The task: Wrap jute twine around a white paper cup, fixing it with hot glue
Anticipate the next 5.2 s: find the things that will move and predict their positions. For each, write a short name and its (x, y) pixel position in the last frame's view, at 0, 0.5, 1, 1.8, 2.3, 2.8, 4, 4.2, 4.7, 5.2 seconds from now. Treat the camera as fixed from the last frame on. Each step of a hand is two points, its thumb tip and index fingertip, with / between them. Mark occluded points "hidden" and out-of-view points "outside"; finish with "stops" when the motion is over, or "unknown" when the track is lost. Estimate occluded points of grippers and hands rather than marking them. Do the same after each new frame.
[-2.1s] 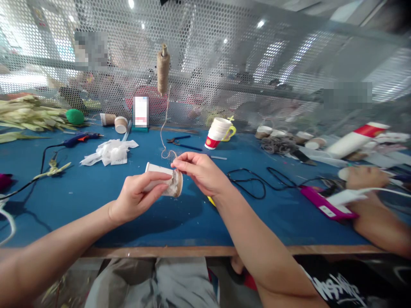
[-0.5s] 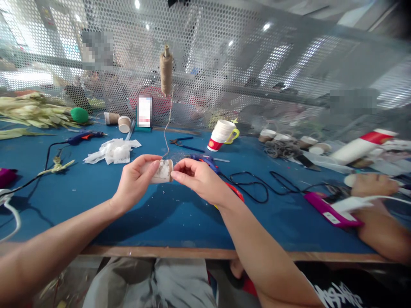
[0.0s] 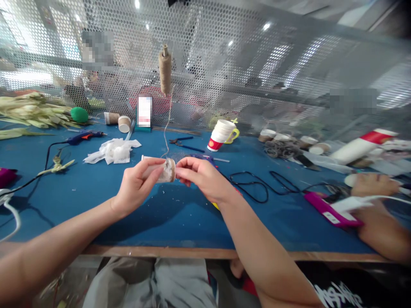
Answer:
white paper cup: (160, 169) (162, 169) (161, 169) (164, 171) (167, 175) (164, 174) (160, 164) stops
blue hot glue gun: (206, 159) (206, 159) (206, 159) (206, 159) (206, 159) (206, 159) (211, 153) (216, 158) (208, 166) (208, 168)
left hand: (160, 169)/(163, 163) (157, 163)/(162, 148) (164, 174)/(168, 163) (165, 178)/(171, 166) (167, 183)/(174, 166) (165, 178)/(169, 167) (161, 173)/(166, 162) stops
right hand: (174, 171)/(176, 173) (177, 172)/(180, 173) (175, 175)/(179, 175) (176, 167)/(179, 171) (179, 157)/(167, 163) (221, 132)/(211, 143) (203, 167)/(201, 167) (203, 169)/(206, 173) (199, 175)/(206, 181) (200, 178)/(198, 175)

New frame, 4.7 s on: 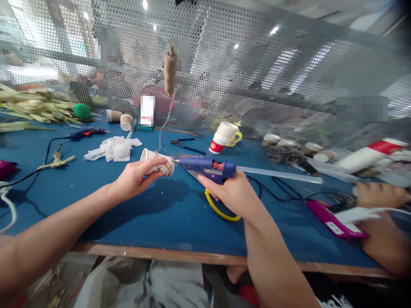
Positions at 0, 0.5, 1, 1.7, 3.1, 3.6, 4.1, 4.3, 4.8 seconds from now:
left hand: (161, 173)/(166, 162) (160, 172)/(166, 162) (159, 170)/(164, 161) (160, 166)/(163, 159) (162, 178)/(168, 169) (163, 180)/(169, 170) (162, 178)/(168, 168) (162, 178)/(169, 169) (162, 174)/(167, 164)
right hand: (199, 177)/(205, 183) (199, 180)/(198, 177) (199, 182)/(201, 184) (200, 185)/(198, 185) (201, 178)/(204, 182) (202, 178)/(204, 181) (204, 179)/(204, 183) (204, 178)/(206, 185) (204, 181)/(202, 185)

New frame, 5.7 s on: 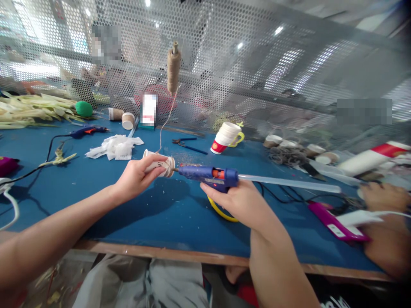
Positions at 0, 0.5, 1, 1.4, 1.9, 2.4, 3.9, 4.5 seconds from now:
white paper cup: (159, 164) (160, 164) (162, 165) (163, 166) (169, 176) (170, 177) (170, 178) (166, 172)
blue hot glue gun: (210, 175) (214, 171) (211, 154) (206, 156) (209, 159) stops
jute twine strand: (162, 128) (162, 128) (162, 128) (162, 128) (163, 130) (170, 133) (169, 133) (167, 128)
left hand: (162, 168)/(166, 160) (163, 172)/(168, 162) (165, 175)/(171, 166) (165, 178)/(171, 169) (170, 191)/(180, 183) (169, 182)/(175, 168) (167, 186)/(175, 175) (164, 175)/(169, 164)
right hand: (203, 185)/(205, 188) (205, 180)/(202, 176) (203, 164)/(206, 166) (202, 156)/(207, 164) (176, 149)/(167, 171) (187, 151)/(189, 151) (177, 161)/(178, 161) (178, 156)/(178, 160)

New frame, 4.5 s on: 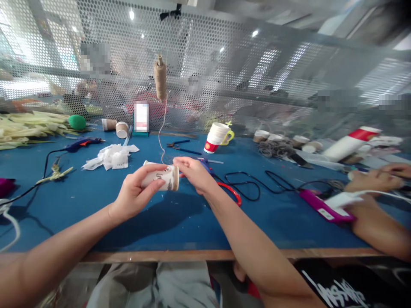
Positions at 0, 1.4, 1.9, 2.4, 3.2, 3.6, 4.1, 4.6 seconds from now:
white paper cup: (162, 176) (167, 164) (167, 164) (164, 162) (162, 168) (160, 171) (166, 168) (173, 175)
right hand: (173, 160)/(173, 164) (178, 168)/(183, 169) (179, 168)/(183, 169) (177, 170)/(182, 170) (175, 173)/(177, 171) (176, 174)/(176, 173) (183, 157)/(183, 161) (188, 151)/(173, 165)

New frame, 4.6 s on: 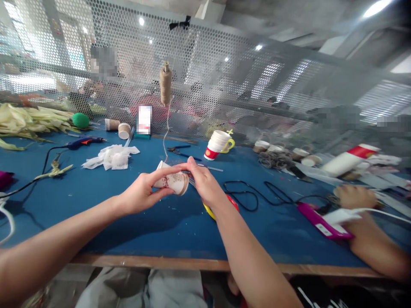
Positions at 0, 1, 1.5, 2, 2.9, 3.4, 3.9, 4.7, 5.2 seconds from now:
white paper cup: (172, 180) (172, 182) (170, 181) (168, 176) (161, 169) stops
blue hot glue gun: hidden (200, 166) (200, 166) (201, 167) (205, 171) (201, 176) (201, 178) (204, 175) (204, 172)
left hand: (171, 190)/(179, 169) (168, 185)/(177, 173) (168, 184)/(174, 174) (166, 181)/(171, 169) (158, 168)/(163, 164) (157, 166)/(161, 163) (157, 166)/(162, 164) (159, 172)/(165, 168) (160, 173)/(166, 170)
right hand: (189, 156)/(172, 169) (186, 158)/(169, 172) (196, 153)/(185, 160) unknown

